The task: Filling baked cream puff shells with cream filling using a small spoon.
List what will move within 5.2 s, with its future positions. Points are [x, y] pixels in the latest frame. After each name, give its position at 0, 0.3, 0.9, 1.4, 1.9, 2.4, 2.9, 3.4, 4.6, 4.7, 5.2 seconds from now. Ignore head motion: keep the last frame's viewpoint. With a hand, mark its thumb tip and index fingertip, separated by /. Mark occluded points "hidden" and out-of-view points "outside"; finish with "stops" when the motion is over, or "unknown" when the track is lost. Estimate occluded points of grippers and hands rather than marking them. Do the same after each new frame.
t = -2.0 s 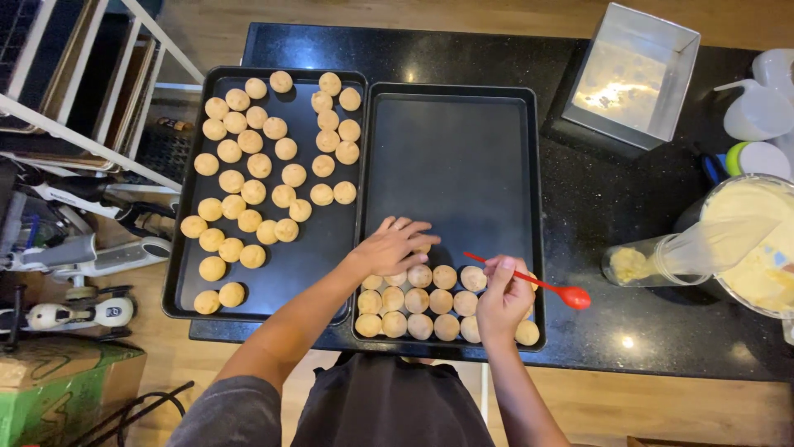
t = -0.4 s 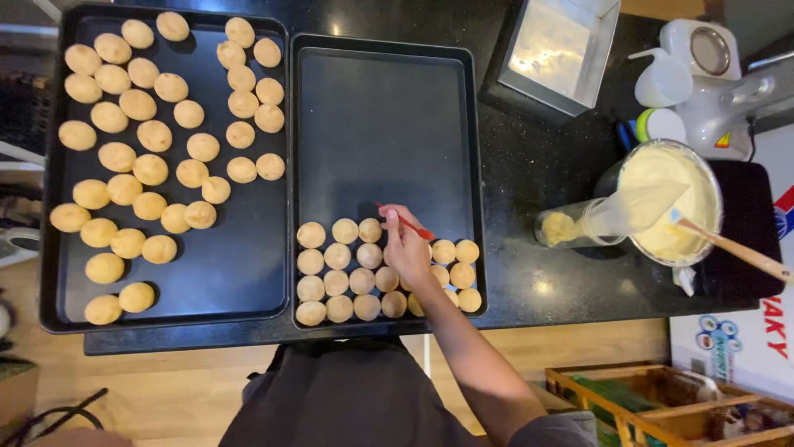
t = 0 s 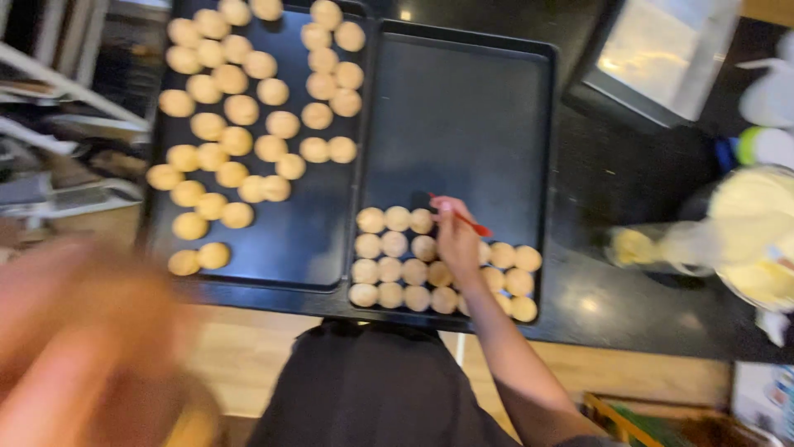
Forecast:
red long-handled spoon: [464, 219] [473, 221] [490, 197] [480, 226] [514, 282] [504, 275] [578, 294] [524, 240] [482, 232] [499, 241] [504, 259]
pair of cream puff shells: [329, 150] [319, 157] [349, 166] [389, 221] [414, 231] [450, 238] [452, 232] [447, 242] [447, 242] hidden hidden
pair of cream puff shells: [283, 178] [283, 178] [283, 178] [283, 178] [283, 178] [283, 178] [283, 178] [279, 195] [365, 234] [377, 242] [414, 264]
right hand: [446, 204]/[436, 203] [452, 205]/[441, 202] [463, 186]/[440, 193] [425, 200]/[411, 216] [476, 261]/[457, 267] [465, 257]/[454, 265] [563, 271]/[535, 275] [502, 226]/[488, 223] [455, 218]/[436, 228] [461, 223]/[438, 239] [462, 242]/[446, 255]

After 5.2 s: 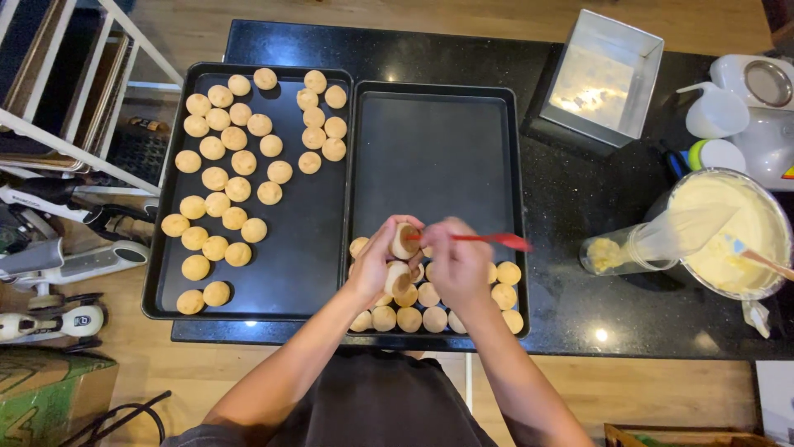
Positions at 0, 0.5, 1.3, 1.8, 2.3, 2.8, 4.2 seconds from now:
red long-handled spoon: [474, 237] [494, 216] [516, 283] [528, 277] [512, 257] [593, 293] [518, 253]
pair of cream puff shells: [402, 258] [422, 259] [424, 243] [445, 244] [477, 242] [520, 216] [482, 244]
left hand: [388, 218]/[416, 226] [418, 225]/[439, 236] [406, 206]/[433, 214] [423, 208]/[450, 215] [452, 207]/[472, 215] [516, 209]/[507, 200] [354, 171]/[333, 147]
right hand: [437, 225]/[426, 240] [460, 220]/[447, 242] [470, 258]/[456, 273] [484, 257]/[474, 273] [486, 250]/[478, 267] [577, 272]/[555, 275] [504, 235]/[493, 229]

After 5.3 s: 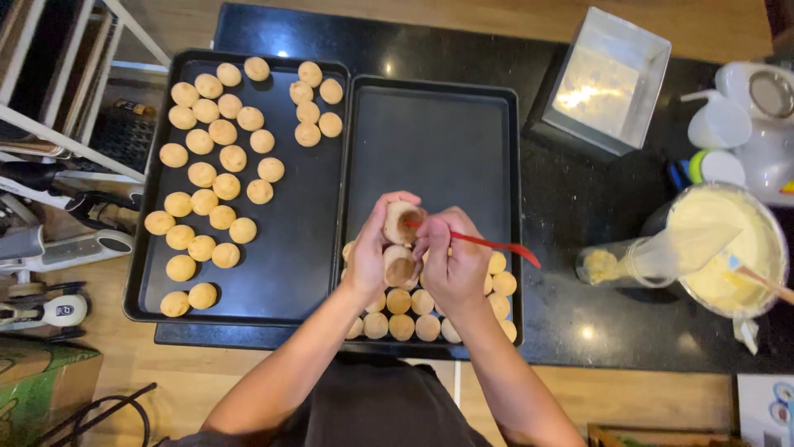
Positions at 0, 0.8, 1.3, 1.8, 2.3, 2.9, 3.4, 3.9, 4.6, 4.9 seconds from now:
red long-handled spoon: [479, 241] [499, 233] [467, 269] [437, 285] [442, 252] [479, 248] [498, 241] [455, 215] [475, 223] [451, 272]
pair of cream puff shells: [401, 243] [399, 244] [394, 241] [395, 234] [410, 212] [383, 209] [371, 220] stops
pair of cream puff shells: [264, 180] [264, 180] [264, 180] [264, 180] [264, 180] [264, 180] [276, 182] [352, 210] [395, 229] [392, 223]
left hand: [378, 202]/[412, 201] [380, 208]/[411, 212] [372, 205]/[403, 208] [373, 203]/[400, 205] [395, 187]/[415, 193] [402, 212]/[395, 197] [304, 176]/[279, 153] [325, 170]/[356, 176] [377, 191]/[410, 200] [368, 190]/[400, 193]
right hand: [441, 219]/[430, 231] [466, 224]/[447, 245] [425, 254]/[420, 266] [403, 256]/[402, 262] [418, 232]/[411, 244] [467, 233]/[448, 239] [484, 225]/[464, 233] [416, 192]/[401, 211] [438, 207]/[421, 225] [427, 248]/[419, 257]

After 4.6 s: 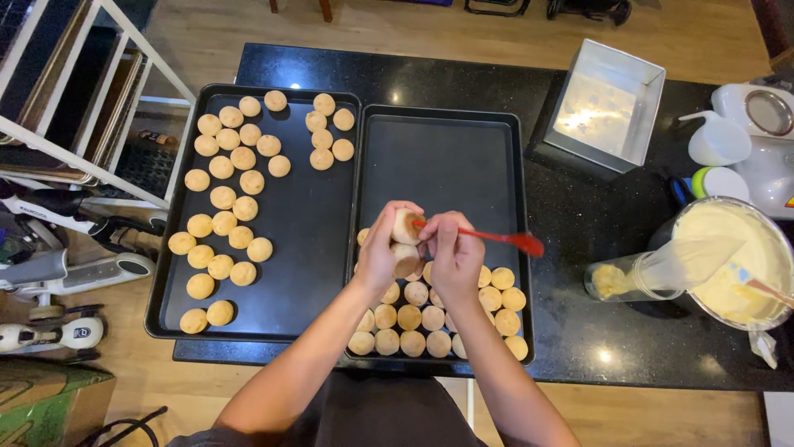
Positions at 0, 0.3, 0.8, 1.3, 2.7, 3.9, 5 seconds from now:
red long-handled spoon: [484, 235] [462, 282] [477, 283] [455, 298] [461, 257] [471, 230] [496, 273]
pair of cream puff shells: [406, 242] [403, 237] [405, 239] [408, 238] [424, 242] stops
pair of cream puff shells: [333, 154] [333, 154] [333, 154] [333, 154] [337, 147] [411, 225] [448, 255]
left hand: [389, 205]/[420, 214] [379, 205]/[409, 208] [381, 211]/[410, 213] [382, 217]/[408, 216] [340, 172]/[333, 137] [401, 199]/[424, 203] [428, 222]/[451, 225]
right hand: [447, 220]/[431, 237] [439, 259]/[430, 267] [435, 261]/[429, 270] [424, 264]/[419, 267] [447, 245]/[441, 243] [432, 206]/[423, 222] [462, 264]/[449, 281]

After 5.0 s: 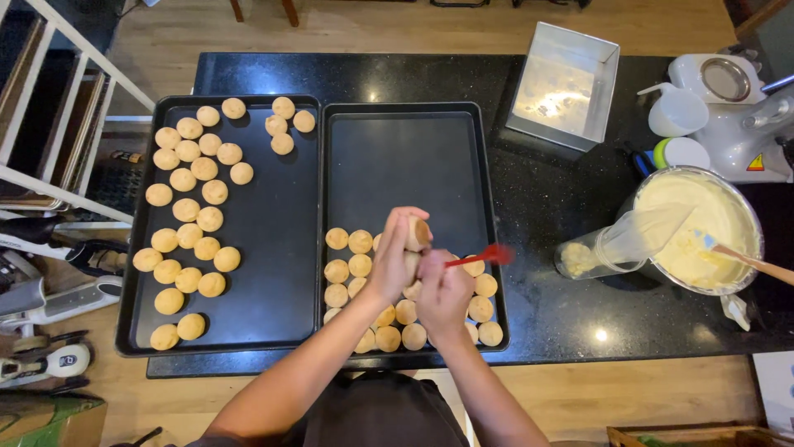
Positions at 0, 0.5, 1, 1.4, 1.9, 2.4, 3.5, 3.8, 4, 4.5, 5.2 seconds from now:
red long-handled spoon: [469, 260] [540, 285] [542, 260] [522, 245] [458, 203] [431, 205] [490, 240] [447, 255] [472, 265] [417, 250] [462, 235]
pair of cream puff shells: [416, 246] [458, 218] [440, 229] stops
pair of cream puff shells: [290, 123] [290, 123] [290, 123] [299, 124] [324, 174] [369, 225] [389, 232] [382, 232] [376, 229] [378, 218] [352, 217]
left hand: [397, 214]/[422, 215] [468, 219]/[458, 202] [331, 140]/[317, 111] [324, 143]/[307, 119] [312, 152]/[322, 150] [346, 189]/[386, 195] [366, 196]/[405, 201] [358, 195]/[394, 197] [356, 195]/[391, 198] [357, 193]/[384, 192] [372, 220]/[363, 208]
right hand: [434, 254]/[424, 272] [523, 263]/[500, 268] [524, 241]/[503, 251] [500, 229]/[482, 242] [434, 193]/[419, 208] [393, 192]/[383, 212] [447, 220]/[429, 237] [406, 238]/[400, 255] [420, 240]/[409, 257] [384, 234]/[382, 244] [446, 223]/[427, 238]

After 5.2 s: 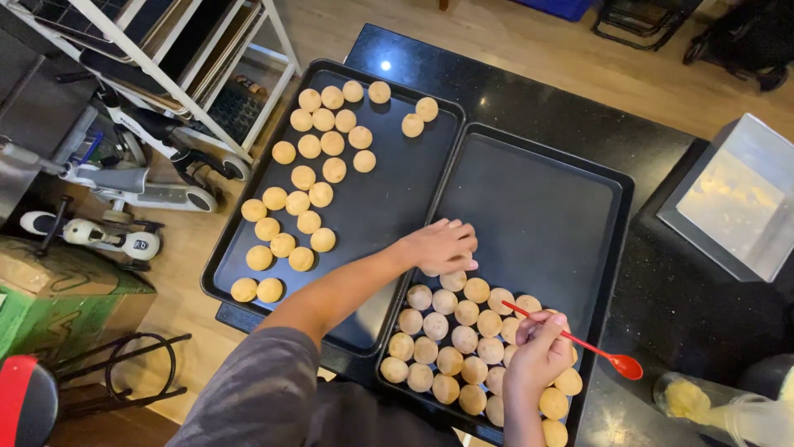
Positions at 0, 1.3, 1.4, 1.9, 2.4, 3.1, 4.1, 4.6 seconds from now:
red long-handled spoon: [576, 339] [585, 307] [589, 340] [637, 425] [533, 368] [627, 393] [585, 285] [648, 353]
pair of cream puff shells: [349, 165] [483, 288] [490, 302] [505, 320] [511, 311] [507, 269] [509, 281] hidden
cream puff shell: [427, 109] [427, 109] [427, 109] [427, 109] [427, 109] [427, 109] [467, 180] [562, 287]
left hand: [472, 266]/[467, 250] [478, 240]/[512, 260] [486, 251]/[519, 272] [497, 263]/[527, 285] [503, 273]/[518, 280] [526, 290]/[516, 267] [476, 183]/[469, 161] [553, 239]/[573, 278]
right hand: [563, 318]/[533, 321] [533, 273]/[508, 283] [544, 297]/[519, 303] [594, 372]/[558, 365] [512, 339]/[500, 343] [614, 366]/[578, 367] [566, 263]/[538, 266] [629, 316]/[598, 312]

